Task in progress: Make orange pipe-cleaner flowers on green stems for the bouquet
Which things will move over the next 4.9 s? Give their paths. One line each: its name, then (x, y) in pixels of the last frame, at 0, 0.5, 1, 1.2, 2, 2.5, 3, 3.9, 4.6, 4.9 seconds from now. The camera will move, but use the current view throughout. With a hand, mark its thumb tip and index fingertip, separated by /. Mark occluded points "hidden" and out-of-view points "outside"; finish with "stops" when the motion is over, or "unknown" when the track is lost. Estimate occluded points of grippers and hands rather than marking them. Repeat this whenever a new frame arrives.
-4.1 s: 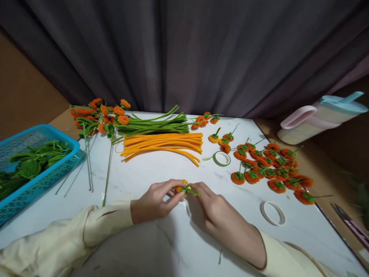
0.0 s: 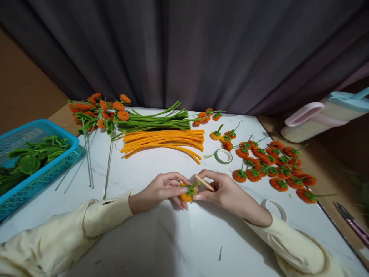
orange pipe-cleaner flower with short green stem: (189, 192) (185, 183) (186, 185) (186, 183) (187, 184) (187, 185) (187, 188) (188, 194) (188, 189) (189, 190)
thin wooden stick: (207, 185) (202, 182) (200, 182) (207, 170) (222, 156) (228, 159) stops
left hand: (188, 189)/(189, 187) (188, 192)/(186, 179) (187, 192)/(186, 181) (188, 192)/(186, 181) (189, 192)/(187, 181) (188, 194)/(187, 183) (189, 197)/(188, 185) (189, 202)/(191, 192) (189, 190)/(191, 184) (188, 192)/(190, 184)
right hand: (191, 193)/(195, 190) (204, 183)/(199, 184) (198, 182)/(197, 184) (210, 167)/(205, 170) (222, 151)/(220, 152) (189, 193)/(195, 192) (190, 191)/(193, 192) (188, 198)/(196, 199) (200, 188)/(194, 191) (198, 188)/(194, 193)

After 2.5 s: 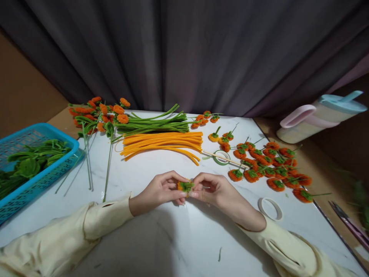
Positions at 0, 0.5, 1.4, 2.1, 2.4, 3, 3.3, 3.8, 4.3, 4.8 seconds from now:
orange pipe-cleaner flower with short green stem: (186, 186) (186, 189) (187, 195) (187, 190) (187, 191) (187, 192) (186, 191) (186, 187) (186, 191) (186, 190)
left hand: (187, 195)/(186, 184) (188, 198)/(187, 186) (188, 203)/(190, 193) (188, 191)/(190, 185) (187, 193)/(189, 185) (188, 196)/(188, 190) (189, 195)/(186, 188) (185, 186)/(186, 181) (187, 185)/(187, 185) (186, 187)/(186, 185)
right hand: (188, 194)/(194, 193) (189, 192)/(192, 193) (187, 199)/(195, 199) (198, 189)/(193, 192) (196, 189)/(193, 194) (202, 195)/(189, 196) (205, 198)/(189, 193) (207, 191)/(191, 188) (203, 202)/(191, 196) (203, 204)/(191, 198)

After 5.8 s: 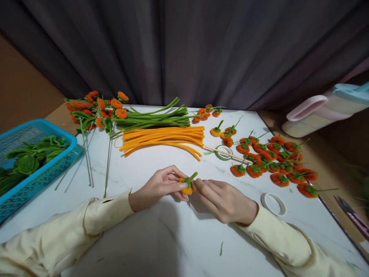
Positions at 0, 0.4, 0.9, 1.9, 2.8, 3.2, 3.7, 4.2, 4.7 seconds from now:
left hand: (188, 185)/(186, 181) (189, 185)/(185, 180) (187, 185)/(185, 177) (189, 190)/(188, 182) (189, 189)/(188, 178) (190, 189)/(184, 183) (187, 180)/(189, 174) (190, 181)/(189, 185) (190, 181)/(197, 189)
right hand: (204, 198)/(194, 192) (204, 201)/(194, 194) (202, 178)/(198, 183) (198, 176)/(200, 188) (199, 188)/(195, 178) (197, 189)/(194, 188) (191, 191)/(187, 172) (195, 191)/(187, 171) (194, 190)/(186, 173)

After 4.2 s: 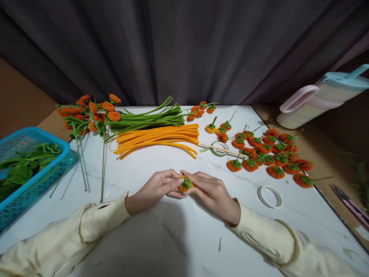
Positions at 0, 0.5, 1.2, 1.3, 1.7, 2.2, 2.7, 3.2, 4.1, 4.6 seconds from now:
orange pipe-cleaner flower with short green stem: (186, 184) (186, 186) (185, 182) (185, 180) (185, 178) (183, 176) stops
left hand: (185, 180)/(184, 184) (184, 179)/(193, 187) (182, 179)/(191, 182) (181, 178)/(190, 179) (181, 175)/(191, 174) (179, 172)/(189, 168) (181, 173)/(183, 172) (183, 176)/(185, 173) (182, 177)/(179, 177) (181, 177)/(183, 166)
right hand: (190, 190)/(181, 170) (189, 189)/(180, 172) (188, 190)/(184, 167) (189, 188)/(189, 171) (194, 184)/(189, 179) (197, 184)/(187, 179) (196, 188)/(187, 180) (194, 188)/(186, 181) (195, 185)/(185, 171) (194, 183)/(188, 176)

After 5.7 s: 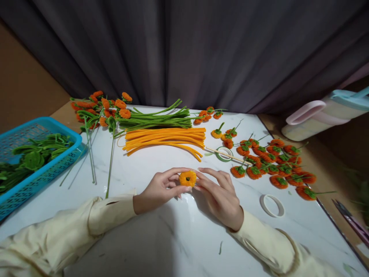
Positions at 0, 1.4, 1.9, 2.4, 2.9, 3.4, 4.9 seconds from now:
left hand: (191, 189)/(192, 171) (190, 185)/(194, 170) (188, 179)/(190, 167) (187, 178)/(189, 169) (187, 180)/(189, 173) (187, 178)/(188, 169) (189, 185)/(184, 177)
right hand: (202, 185)/(195, 181) (204, 191)/(192, 186) (198, 191)/(193, 177) (202, 191)/(193, 181) (200, 189)/(202, 168) (196, 188)/(202, 161) (196, 187)/(189, 176)

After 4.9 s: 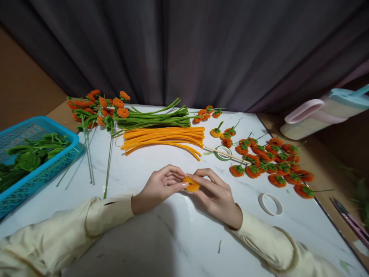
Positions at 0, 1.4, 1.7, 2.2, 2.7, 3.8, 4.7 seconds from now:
orange pipe-cleaner flower with short green stem: (191, 184) (190, 184) (189, 188) (189, 191) (192, 186) (191, 186) (195, 180)
left hand: (188, 185)/(183, 176) (185, 190)/(189, 180) (187, 191)/(185, 189) (187, 192)/(182, 194) (185, 184)/(185, 179) (187, 192)/(194, 176) (184, 179)/(188, 168)
right hand: (195, 187)/(187, 176) (195, 190)/(190, 174) (191, 193)/(188, 179) (190, 197)/(186, 183) (195, 192)/(192, 179) (195, 194)/(191, 178) (199, 185)/(197, 174)

